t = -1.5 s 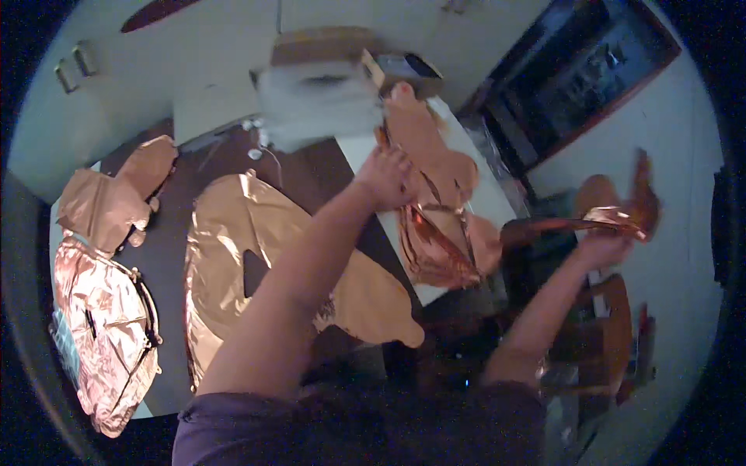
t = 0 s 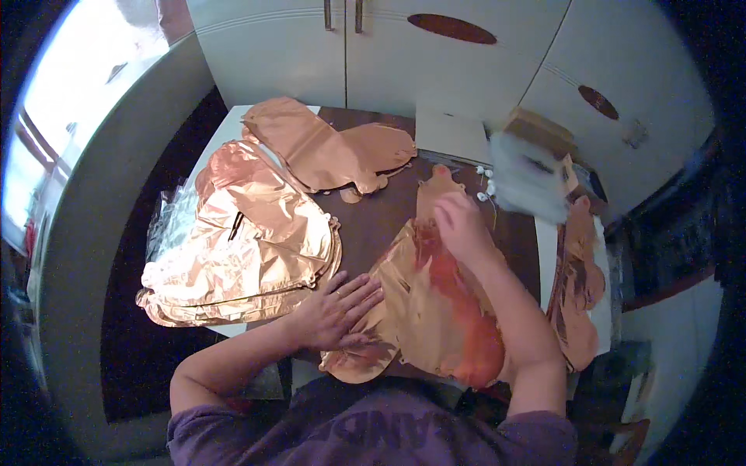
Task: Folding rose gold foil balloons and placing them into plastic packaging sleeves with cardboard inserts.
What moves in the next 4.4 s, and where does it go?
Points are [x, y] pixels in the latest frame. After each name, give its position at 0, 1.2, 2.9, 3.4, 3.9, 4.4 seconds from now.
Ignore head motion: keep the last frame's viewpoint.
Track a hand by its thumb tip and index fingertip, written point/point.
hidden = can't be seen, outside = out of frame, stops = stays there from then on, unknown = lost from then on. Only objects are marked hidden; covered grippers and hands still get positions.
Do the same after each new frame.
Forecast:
folded rose gold crown foil balloon: [452, 291] [494, 258] stops
rose gold bow-shaped foil balloon: [326, 149] [329, 143] [353, 117] [351, 93] [458, 203] [459, 277]
left hand: [369, 339]/[380, 290] [353, 168]/[351, 168] [343, 99]/[352, 81] [308, 144]/[304, 134] [289, 137]/[269, 105] [395, 283]/[405, 253]
right hand: [434, 214]/[434, 205] [379, 197]/[374, 188] [362, 82]/[376, 39] [375, 47]/[382, 46] [551, 258]/[554, 248] [462, 359]/[466, 347]

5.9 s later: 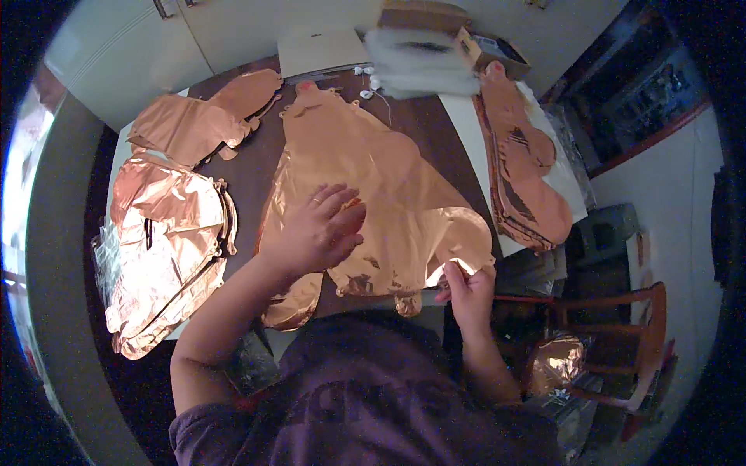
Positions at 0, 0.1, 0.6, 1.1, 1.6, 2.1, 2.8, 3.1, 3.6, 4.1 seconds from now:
left hand: [355, 239]/[361, 209] [366, 235]/[372, 207] [373, 231]/[380, 204] [379, 238]/[394, 207] [372, 240]/[397, 203] [371, 239]/[397, 204] [374, 213]/[389, 188] [387, 245]/[404, 213] [387, 246]/[403, 213] [387, 248]/[397, 227]
right hand: [447, 263]/[443, 265] [449, 260]/[445, 261] [449, 255]/[447, 261] [428, 276]/[436, 261] [433, 246]/[428, 228] [417, 244]/[413, 213] [408, 252]/[406, 217] [410, 252]/[407, 219] [427, 305]/[423, 272] [424, 280]/[427, 270]

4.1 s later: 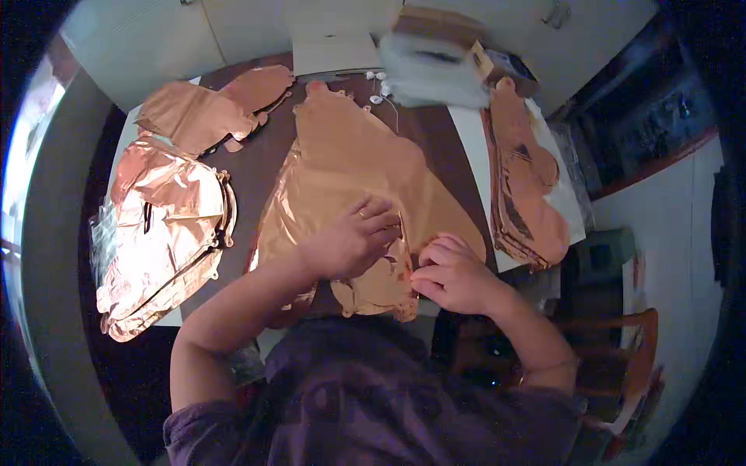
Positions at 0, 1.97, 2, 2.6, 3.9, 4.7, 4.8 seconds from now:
large rose gold number 4 foil balloon: [277, 227] [277, 227] [277, 227] [277, 227] [277, 227] [324, 251] [334, 248]
rose gold bow-shaped foil balloon: [356, 198] [351, 202] [351, 202] [346, 200] [348, 188] [331, 155] [331, 156]
left hand: [383, 254]/[395, 234] [357, 239]/[339, 195] [357, 239]/[339, 195] [318, 234]/[306, 189] [361, 232]/[356, 179] [354, 229]/[353, 179] [351, 230]/[352, 181]
right hand: [417, 288]/[421, 279] [386, 174]/[374, 151] [386, 175]/[374, 151] [385, 182]/[368, 148] [388, 177]/[383, 134] [378, 291]/[372, 277] [403, 204]/[401, 191]

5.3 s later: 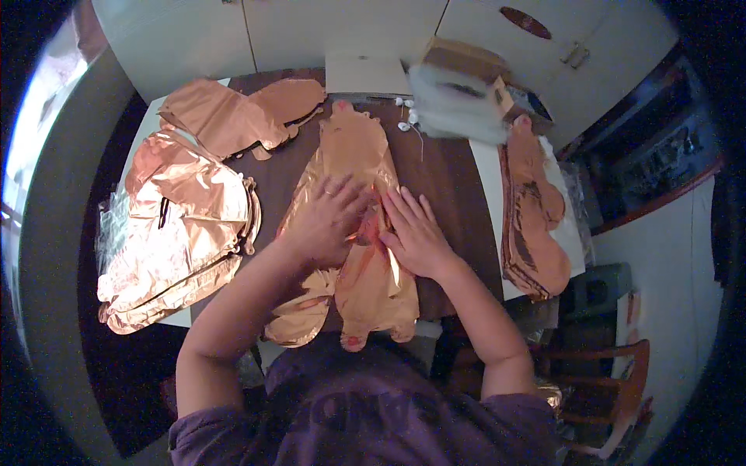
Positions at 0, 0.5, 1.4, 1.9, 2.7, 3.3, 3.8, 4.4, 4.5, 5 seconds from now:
large rose gold number 4 foil balloon: [356, 262] [349, 263] [353, 249] [345, 241] [370, 243] [376, 238] [375, 231] stops
rose gold bow-shaped foil balloon: [356, 165] [355, 164] [352, 141] [357, 158] [358, 152] [361, 145] [354, 132] [351, 131] stops
left hand: [358, 235]/[363, 197] [342, 233]/[342, 188] [391, 177]/[395, 153] [283, 287]/[272, 289] [362, 261]/[354, 244] [381, 254]/[355, 207] [385, 252]/[355, 203] [387, 255]/[358, 208] stops
right hand: [381, 235]/[388, 194] [380, 249]/[387, 203] [385, 286]/[387, 237] [394, 290]/[392, 242] [402, 278]/[395, 238] [344, 199]/[337, 191] [343, 163]/[340, 141] [343, 153]/[328, 146] [345, 160]/[332, 152] [350, 165]/[343, 154]

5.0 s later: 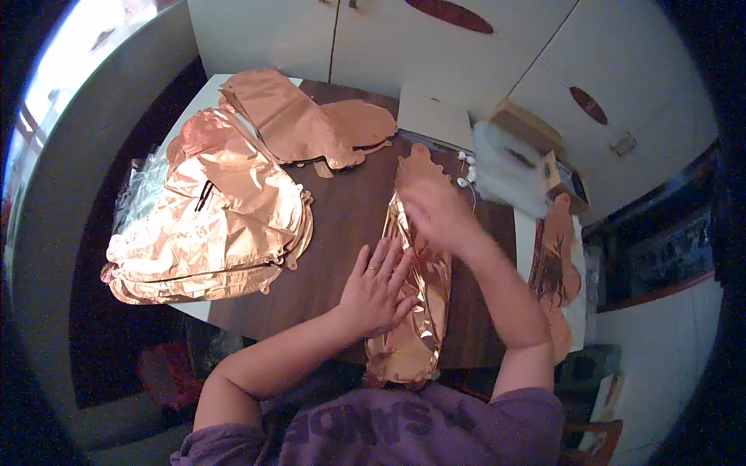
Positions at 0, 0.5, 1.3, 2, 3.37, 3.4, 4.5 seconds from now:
rose gold bow-shaped foil balloon: [417, 172] [425, 189] [425, 188] [425, 188] [423, 184] [419, 182] [416, 164]
left hand: [416, 299]/[404, 252] [389, 241]/[396, 221] [398, 228]/[393, 196] [398, 221]/[394, 187] [414, 244]/[396, 201] [414, 244]/[395, 200] [412, 252]/[390, 201]
right hand: [410, 207]/[405, 194] [408, 290]/[409, 271] [404, 294]/[403, 271] [362, 329]/[378, 288] [446, 198]/[448, 197] [446, 196]/[448, 195] [394, 188]/[387, 174]

